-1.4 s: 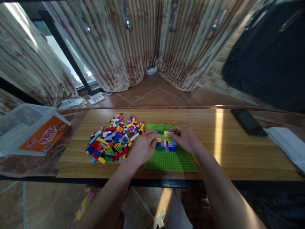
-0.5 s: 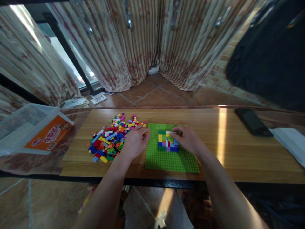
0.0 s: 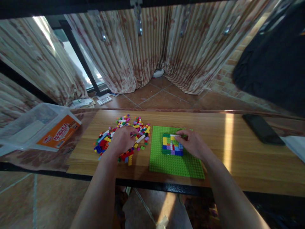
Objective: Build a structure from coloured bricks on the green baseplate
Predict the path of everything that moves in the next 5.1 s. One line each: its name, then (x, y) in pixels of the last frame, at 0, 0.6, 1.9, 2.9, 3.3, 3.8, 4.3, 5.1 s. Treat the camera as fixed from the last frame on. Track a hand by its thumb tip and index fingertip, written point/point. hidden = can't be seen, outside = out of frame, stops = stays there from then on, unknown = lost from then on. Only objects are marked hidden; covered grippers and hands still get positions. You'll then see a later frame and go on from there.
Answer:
left hand: (132, 136)/(139, 135) (132, 131)/(136, 127) (172, 145)/(171, 146) (173, 143)/(172, 146) (173, 143)/(173, 145) (171, 142)/(172, 139) (170, 141)/(168, 138) (171, 141)/(169, 142)

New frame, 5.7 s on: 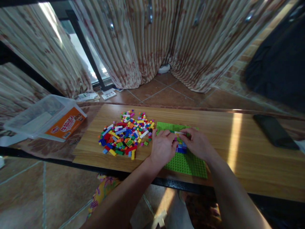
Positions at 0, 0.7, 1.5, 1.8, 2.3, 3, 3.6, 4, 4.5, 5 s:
small lilac brick: hidden hidden hidden hidden hidden (168, 137) (178, 142) (182, 143) (182, 141) (181, 140)
left hand: (177, 142)/(176, 141) (177, 142)/(177, 142) (145, 136)/(150, 137) (150, 134)/(150, 136) (152, 135)/(153, 137) (167, 138)/(171, 138) (179, 142)/(179, 144) (180, 143)/(184, 144) (179, 144)/(183, 143) (178, 142)/(184, 139)

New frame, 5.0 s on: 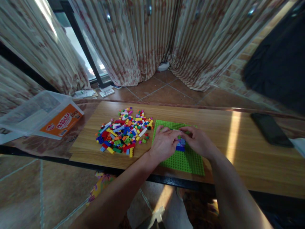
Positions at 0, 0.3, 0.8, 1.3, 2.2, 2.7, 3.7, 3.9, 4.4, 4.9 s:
small pink brick: hidden hidden hidden hidden hidden hidden (167, 138) (174, 138) (179, 142) (177, 141)
left hand: (176, 140)/(183, 137) (176, 140)/(182, 135) (173, 140)/(180, 132) (176, 141)/(181, 134) (143, 126)/(148, 123) (148, 129)/(149, 128) (168, 140)/(173, 138) (172, 142)/(175, 140) (180, 143)/(181, 144) (178, 144)/(178, 143)
right hand: (180, 133)/(178, 131) (180, 138)/(177, 131) (181, 140)/(177, 131) (181, 139)/(176, 131) (183, 132)/(180, 130) (182, 132)/(179, 131) (182, 132)/(178, 130) (182, 133)/(178, 130) (183, 134)/(178, 130) (181, 138)/(177, 130)

